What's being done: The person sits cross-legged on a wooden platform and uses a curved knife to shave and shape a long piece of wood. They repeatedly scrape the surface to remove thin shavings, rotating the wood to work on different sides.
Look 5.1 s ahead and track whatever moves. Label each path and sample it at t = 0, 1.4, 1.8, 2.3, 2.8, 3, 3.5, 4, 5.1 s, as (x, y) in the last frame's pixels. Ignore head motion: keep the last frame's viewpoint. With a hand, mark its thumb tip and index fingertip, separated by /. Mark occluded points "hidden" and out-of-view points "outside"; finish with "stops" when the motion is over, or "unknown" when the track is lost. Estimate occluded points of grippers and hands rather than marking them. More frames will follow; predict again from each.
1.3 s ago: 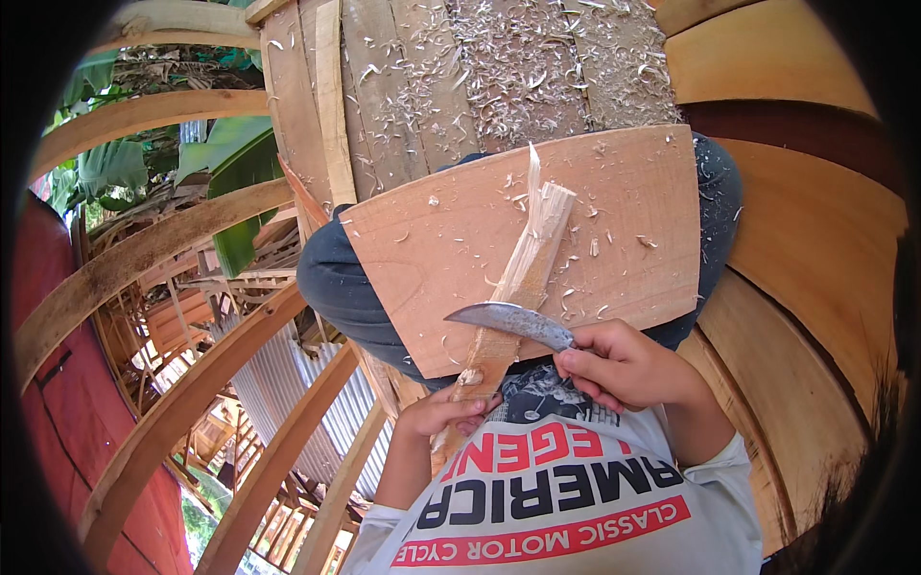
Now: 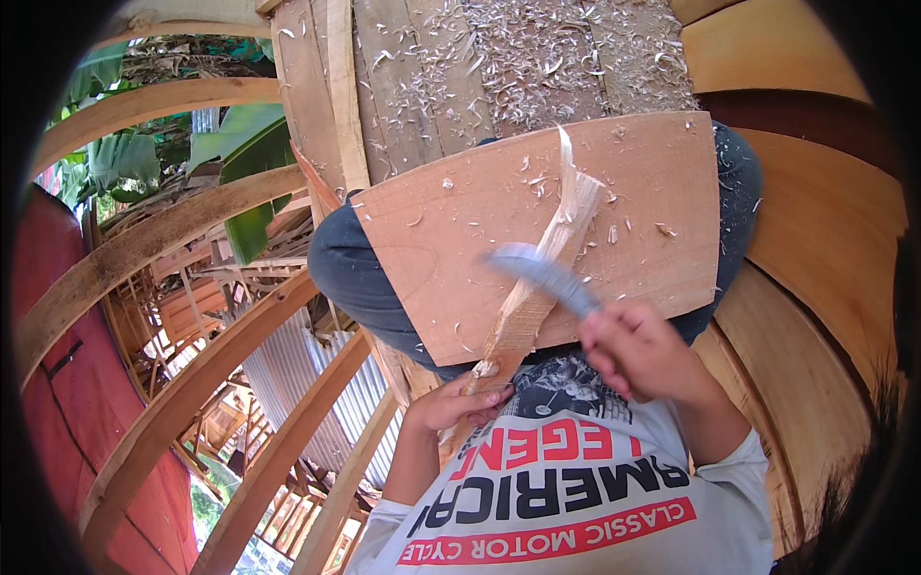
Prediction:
curved knife: (558, 282) (645, 246) (636, 240) (575, 266) (572, 229) (579, 194) (551, 268) (540, 284) (659, 108)
long carved piece of wood: (532, 295) (519, 297) (517, 293) (518, 290) (529, 287) (530, 281) (524, 285) (523, 268) (537, 285)
left hand: (501, 390)/(508, 392) (488, 397)/(499, 396) (487, 390)/(500, 390) (494, 382)/(502, 380) (501, 383)/(508, 375) (500, 382)/(509, 368) (491, 381)/(507, 372) (498, 379)/(500, 381) (503, 387)/(510, 376)
right hand: (611, 293)/(607, 327) (650, 309)/(651, 297) (648, 326)/(646, 271) (609, 305)/(614, 280) (609, 259)/(630, 247) (633, 207)/(659, 210) (576, 288)/(612, 288) (556, 303)/(605, 294) (663, 146)/(698, 172)

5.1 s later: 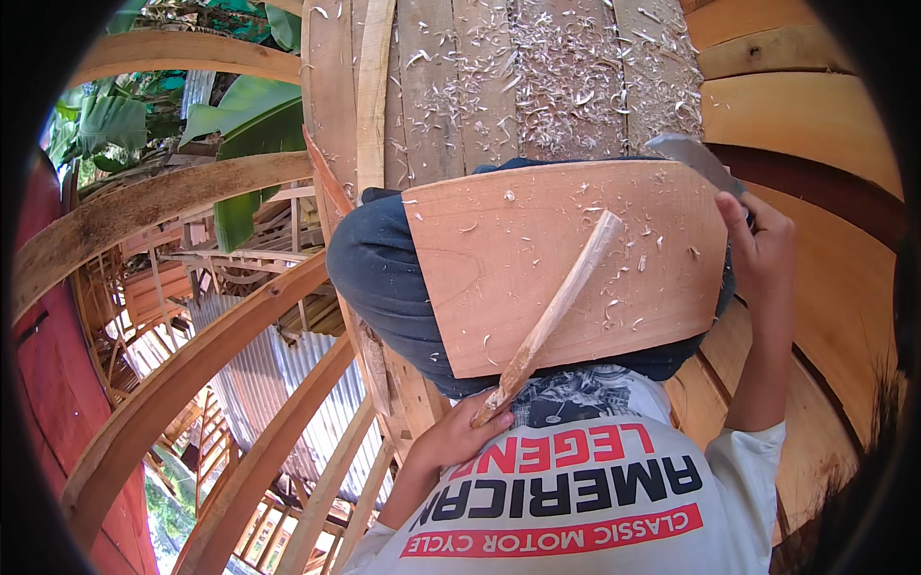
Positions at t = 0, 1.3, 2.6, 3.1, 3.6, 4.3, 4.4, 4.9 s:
curved knife: (708, 165) (622, 222) (567, 319) (741, 148) (589, 342) (584, 337) (581, 330) (602, 293)
long carved piece of wood: (553, 316) (541, 315) (549, 307) (553, 325) (551, 322) (531, 311) (532, 309) (541, 310)
left hand: (513, 417)/(516, 406) (511, 410)/(516, 407) (507, 414)/(516, 401) (509, 417)/(516, 408) (514, 431)/(483, 408) (509, 421)/(470, 395) (509, 420)/(472, 393) (506, 417)/(481, 390)
right hand: (709, 202)/(728, 228) (633, 245)/(685, 254) (582, 339)/(627, 335) (735, 185)/(746, 211) (609, 360)/(649, 355) (601, 356)/(641, 345) (598, 352)/(639, 341) (620, 305)/(670, 307)

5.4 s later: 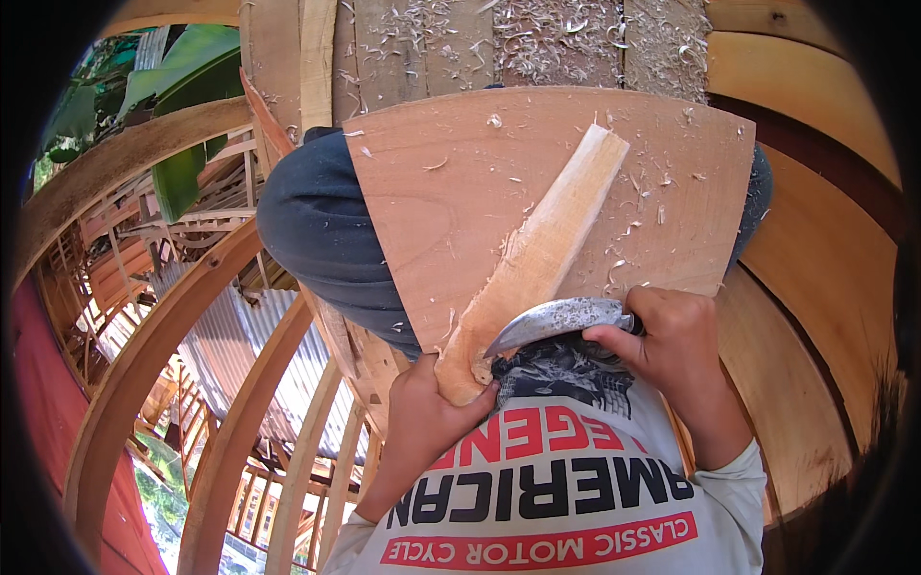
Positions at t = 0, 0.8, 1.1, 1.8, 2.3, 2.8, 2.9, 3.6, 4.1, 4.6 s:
curved knife: (576, 315) (739, 117) (582, 293) (588, 302) (742, 170) (613, 260) (628, 229) (599, 307) (607, 282) (598, 304)
long carved piece of wood: (532, 262) (539, 276) (548, 264) (543, 263) (548, 268) (553, 263) (551, 263) (563, 268) (552, 258) (564, 274)
right hand: (596, 321)/(649, 310) (727, 160)/(751, 196) (588, 313)/(645, 305) (592, 322)/(652, 311) (719, 209)/(744, 236) (618, 281)/(678, 274) (631, 254)/(692, 253) (610, 327)/(669, 321) (613, 297)/(667, 288) (619, 311)/(671, 307)

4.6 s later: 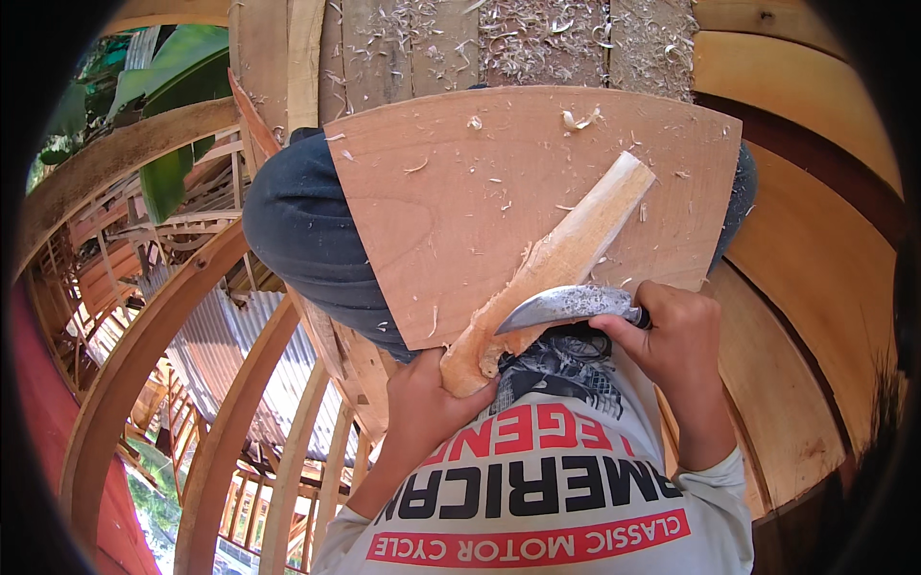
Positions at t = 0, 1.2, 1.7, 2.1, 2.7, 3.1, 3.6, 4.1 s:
curved knife: (583, 302) (631, 225) (585, 309) (653, 192) (676, 146) (673, 190) (670, 151) (696, 135)
long carved piece of wood: (548, 273) (544, 262) (547, 274) (547, 258) (553, 272) (544, 271) (458, 238) (682, 92)
left hand: (486, 379)/(454, 356) (486, 377)/(454, 354) (488, 378)/(455, 352) (491, 376)/(458, 351) (491, 383)/(460, 355) (493, 385)/(468, 351) (459, 405)/(452, 358) (604, 474)/(537, 358)
right hand: (603, 309)/(657, 304) (631, 242)/(686, 243) (596, 320)/(651, 311) (670, 195)/(717, 213) (681, 180)/(717, 208) (685, 209)/(713, 244) (664, 190)/(657, 215) (641, 192)/(640, 195)

